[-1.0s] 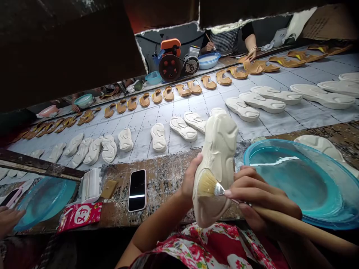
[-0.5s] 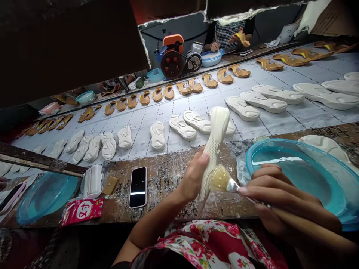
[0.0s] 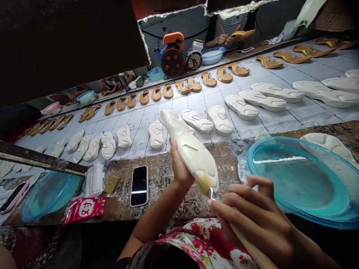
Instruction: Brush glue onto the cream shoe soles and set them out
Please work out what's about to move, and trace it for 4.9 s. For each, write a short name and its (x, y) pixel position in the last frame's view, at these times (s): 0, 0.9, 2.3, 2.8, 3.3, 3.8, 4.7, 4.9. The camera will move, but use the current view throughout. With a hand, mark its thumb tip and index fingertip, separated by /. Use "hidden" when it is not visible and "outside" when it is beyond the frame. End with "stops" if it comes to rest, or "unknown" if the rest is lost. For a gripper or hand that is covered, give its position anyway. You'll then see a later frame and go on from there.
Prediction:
wooden-handled glue brush: (238, 233) (255, 223) (331, 179) (338, 185) (328, 188) (294, 221) (309, 183) (288, 208)
cream shoe sole: (189, 151) (193, 155) (111, 144) stops
cream shoe sole: hidden hidden (172, 126) (196, 149) (237, 174) (225, 157) (228, 169) (221, 163)
left hand: (173, 141)/(190, 132) (174, 144)/(203, 136) (174, 124)/(171, 124) (194, 157)/(201, 151) (210, 175)/(229, 185) (210, 183)/(223, 184) (206, 167)/(224, 179) (202, 164)/(223, 172)
right hand: (232, 217)/(215, 208) (234, 202)/(226, 198) (283, 174)/(285, 180) (293, 177)/(288, 181) (288, 167)/(282, 157) (258, 196)/(253, 196) (265, 167)/(261, 156) (246, 183)/(237, 179)

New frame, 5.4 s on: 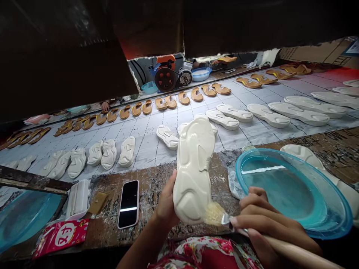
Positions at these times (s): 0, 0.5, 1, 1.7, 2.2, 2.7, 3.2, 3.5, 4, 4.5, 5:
wooden-handled glue brush: (272, 243) hidden hidden (332, 200) (316, 185) (253, 252) (256, 260) outside outside (264, 248) (250, 247)
cream shoe sole: (194, 170) (191, 168) (197, 176) (173, 153) (195, 202) (202, 217) (193, 217) (184, 213) (182, 204) (185, 207) (185, 194)
left hand: (179, 169)/(201, 167) (178, 164)/(199, 162) (183, 169)/(207, 171) (169, 173)/(175, 163) (188, 184)/(207, 187) (195, 179)/(220, 183) (193, 184)/(207, 197) (187, 181)/(197, 191) (175, 172)/(198, 167) (173, 171)/(203, 170) (171, 171)/(194, 165)

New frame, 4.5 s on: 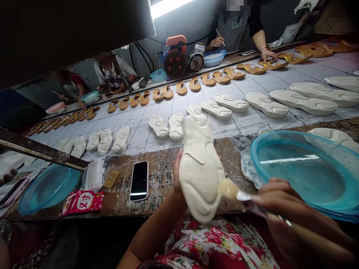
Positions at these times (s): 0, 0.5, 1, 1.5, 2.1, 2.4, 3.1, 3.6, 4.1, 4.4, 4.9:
wooden-handled glue brush: (283, 220) (266, 220) (284, 204) (325, 165) (328, 183) (314, 195) (299, 229) (241, 246) (291, 226) (297, 228) (255, 240)
cream shoe sole: (200, 167) (199, 159) (141, 133) stops
cream shoe sole: (176, 126) (176, 126) (176, 126) (195, 144) (215, 161) (231, 184) (222, 169) (214, 163) (223, 170) (219, 169) (204, 155)
left hand: (184, 148)/(215, 147) (181, 148)/(205, 144) (144, 139)/(150, 134) unknown
right hand: (253, 246)/(243, 226) (228, 234)/(223, 217) (260, 190)/(253, 185) (281, 166)/(287, 174) (299, 174)/(287, 172) (270, 174)/(264, 163) (258, 202)/(251, 198) (244, 239)/(233, 237) (246, 195)/(237, 190) (263, 206)/(254, 202) (249, 227)/(239, 221)

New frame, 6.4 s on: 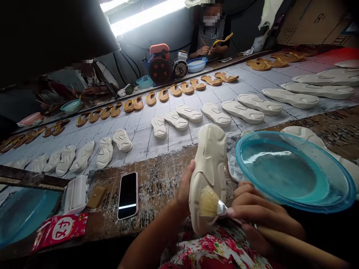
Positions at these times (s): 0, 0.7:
cream shoe sole: (208, 179) (208, 168)
left hand: (197, 162)/(221, 165) (200, 166)/(211, 171)

